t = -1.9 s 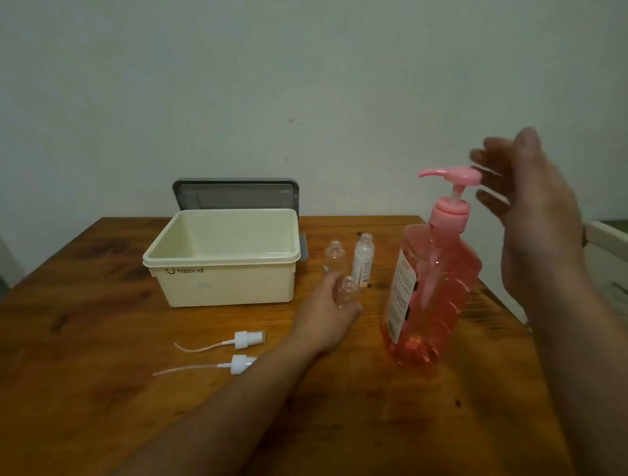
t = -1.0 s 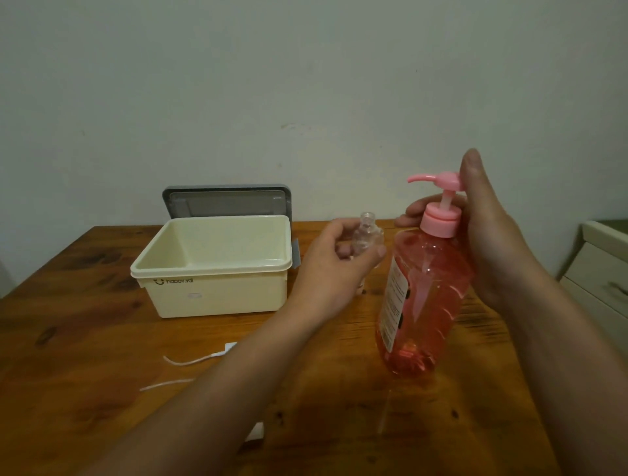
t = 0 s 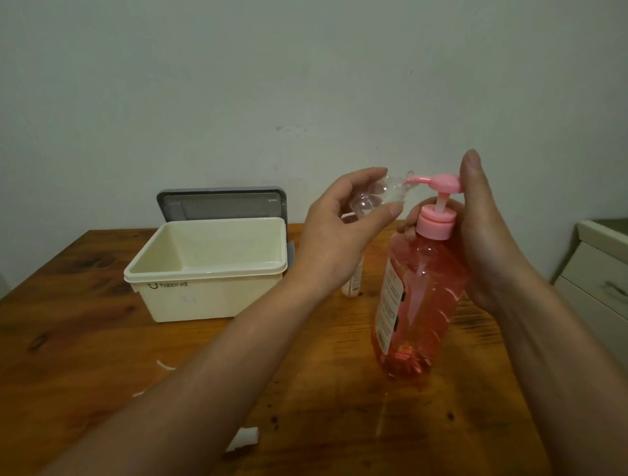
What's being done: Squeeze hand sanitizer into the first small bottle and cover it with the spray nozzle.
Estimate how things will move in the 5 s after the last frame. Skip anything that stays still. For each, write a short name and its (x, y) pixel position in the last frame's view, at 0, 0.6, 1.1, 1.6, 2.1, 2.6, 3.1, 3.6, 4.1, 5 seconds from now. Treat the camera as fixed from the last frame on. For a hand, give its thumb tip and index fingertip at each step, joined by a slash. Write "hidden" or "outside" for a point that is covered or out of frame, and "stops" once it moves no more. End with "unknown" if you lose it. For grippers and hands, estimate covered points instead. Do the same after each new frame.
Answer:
left hand: (395, 206)/(383, 170) (398, 202)/(381, 187) (399, 207)/(380, 187) (400, 212)/(382, 185) (401, 211)/(394, 175) stops
right hand: (462, 154)/(407, 224) (435, 172)/(407, 221) (431, 178)/(407, 220) (433, 181)/(408, 222) (433, 175)/(407, 224) (434, 167)/(408, 223) (435, 163)/(409, 222) (431, 169)/(405, 223) (432, 175)/(406, 225) (431, 179)/(405, 225)

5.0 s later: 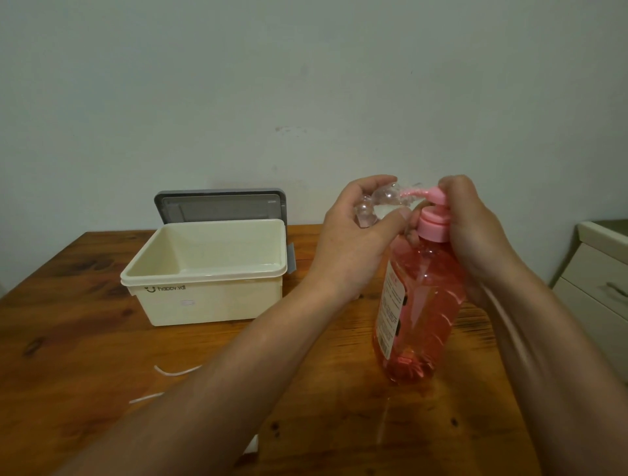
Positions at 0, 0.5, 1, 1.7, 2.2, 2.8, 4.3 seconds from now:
small clear bottle: (384, 201) (384, 202) (384, 199) (383, 196) (380, 204) (350, 228) (233, 298)
left hand: (409, 210)/(398, 178) (411, 212)/(398, 179) (408, 209)/(396, 179) (406, 208)/(395, 173) (404, 213)/(385, 182) (373, 235)/(355, 204) (246, 302)/(235, 273)
right hand: (435, 181)/(409, 227) (437, 181)/(409, 226) (437, 170)/(407, 223) (443, 158)/(409, 229) (463, 147)/(401, 207) (469, 150)/(399, 208) (214, 425)/(214, 400)

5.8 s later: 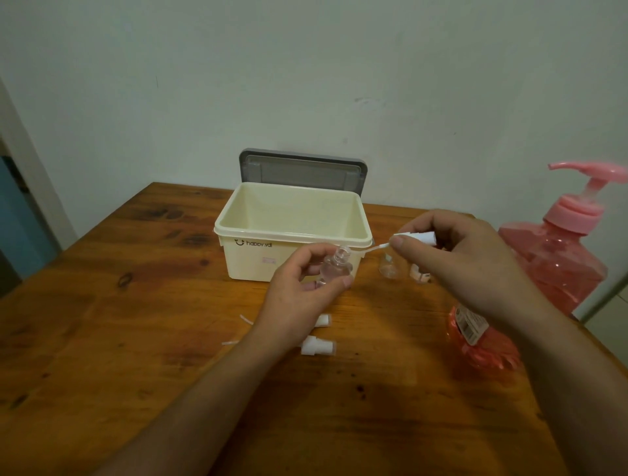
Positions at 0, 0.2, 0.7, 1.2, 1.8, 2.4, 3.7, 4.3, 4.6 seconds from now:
white spray nozzle with tube: (414, 239) (407, 227) (356, 242) (353, 242) (350, 246) (355, 250) (347, 248) (353, 251) (354, 250)
left hand: (350, 277)/(342, 248) (351, 278)/(344, 250) (352, 277)/(341, 243) (350, 279)/(343, 253) (351, 281)/(342, 254) (353, 284)/(346, 258) (353, 281)/(343, 256) (355, 284)/(345, 259) (355, 287)/(348, 262)
right hand: (392, 237)/(394, 240) (385, 232)/(387, 228) (341, 253)/(335, 236) (342, 254)/(339, 243) (346, 262)/(344, 227) (340, 263)/(341, 236) (344, 263)/(343, 234) stops

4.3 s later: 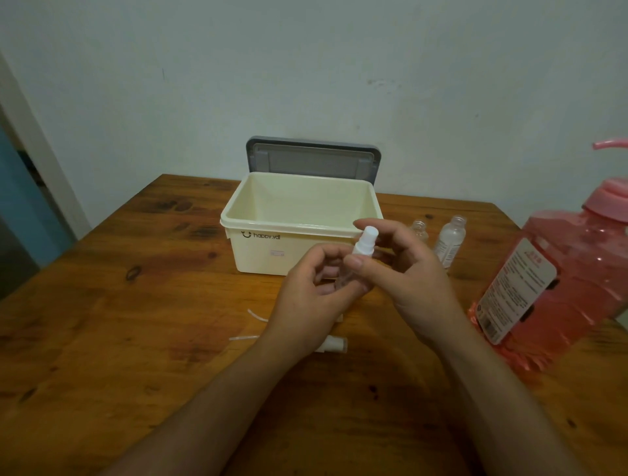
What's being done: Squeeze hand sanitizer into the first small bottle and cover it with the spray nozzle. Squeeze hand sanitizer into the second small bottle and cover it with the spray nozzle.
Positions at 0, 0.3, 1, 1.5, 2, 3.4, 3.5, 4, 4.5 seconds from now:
small clear bottle: (349, 274) (350, 273) (356, 270) (347, 286) (348, 286) (377, 282) stops
small bottle with white label: (449, 242) (449, 242) (449, 242) (449, 242) (449, 242) (449, 242) (449, 242) (453, 245) (471, 219)
white spray nozzle with tube: (365, 243) (367, 242) (367, 238) (353, 259) (354, 260) stops
left hand: (367, 279)/(357, 252) (368, 281)/(360, 255) (335, 250)/(330, 223) (328, 251)/(332, 229) (329, 251)/(333, 230) (504, 245)/(467, 187) (505, 242)/(470, 183) (479, 239)/(462, 208) (515, 196)/(499, 165)
right hand: (349, 257)/(354, 224) (353, 256)/(358, 223) (362, 250)/(364, 225) (349, 269)/(348, 247) (349, 269)/(349, 246) outside outside outside/(572, 186) outside/(559, 189)

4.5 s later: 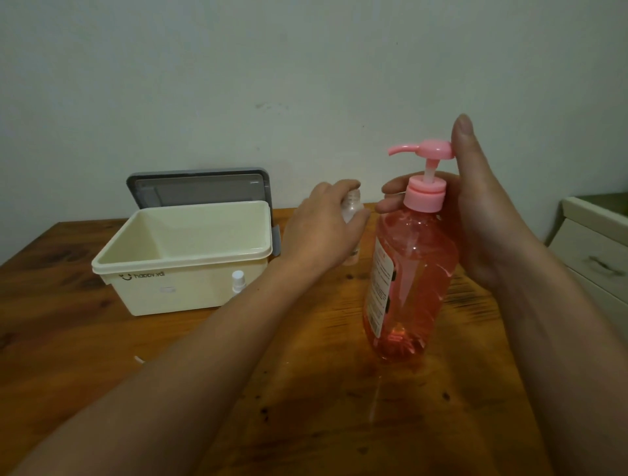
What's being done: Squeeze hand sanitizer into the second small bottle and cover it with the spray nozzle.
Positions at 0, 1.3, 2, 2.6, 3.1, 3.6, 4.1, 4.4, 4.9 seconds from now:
small bottle with white label: (350, 224) (376, 178) (362, 195) (363, 191) (362, 190) (360, 192) stops
left hand: (369, 199)/(357, 173) (396, 148)/(399, 141) (377, 200)/(366, 164) (380, 210)/(368, 161) (380, 210)/(367, 162) (371, 205)/(358, 175) (369, 207)/(358, 174) stops
right hand: (456, 122)/(384, 191) (443, 129)/(393, 205) (425, 142)/(397, 195) (428, 131)/(395, 183) (430, 127)/(396, 184) (427, 136)/(395, 182) (424, 151)/(401, 198) (424, 139)/(399, 195) (424, 150)/(398, 198)

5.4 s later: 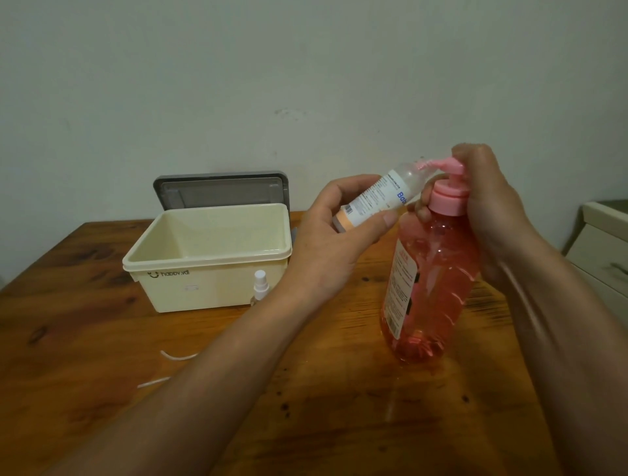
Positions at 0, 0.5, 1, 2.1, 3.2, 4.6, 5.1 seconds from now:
right hand: (448, 145)/(418, 193) (450, 133)/(417, 190) (444, 149)/(421, 199) (450, 134)/(420, 195) (444, 147)/(420, 197) (452, 130)/(416, 190) (449, 140)/(418, 193)

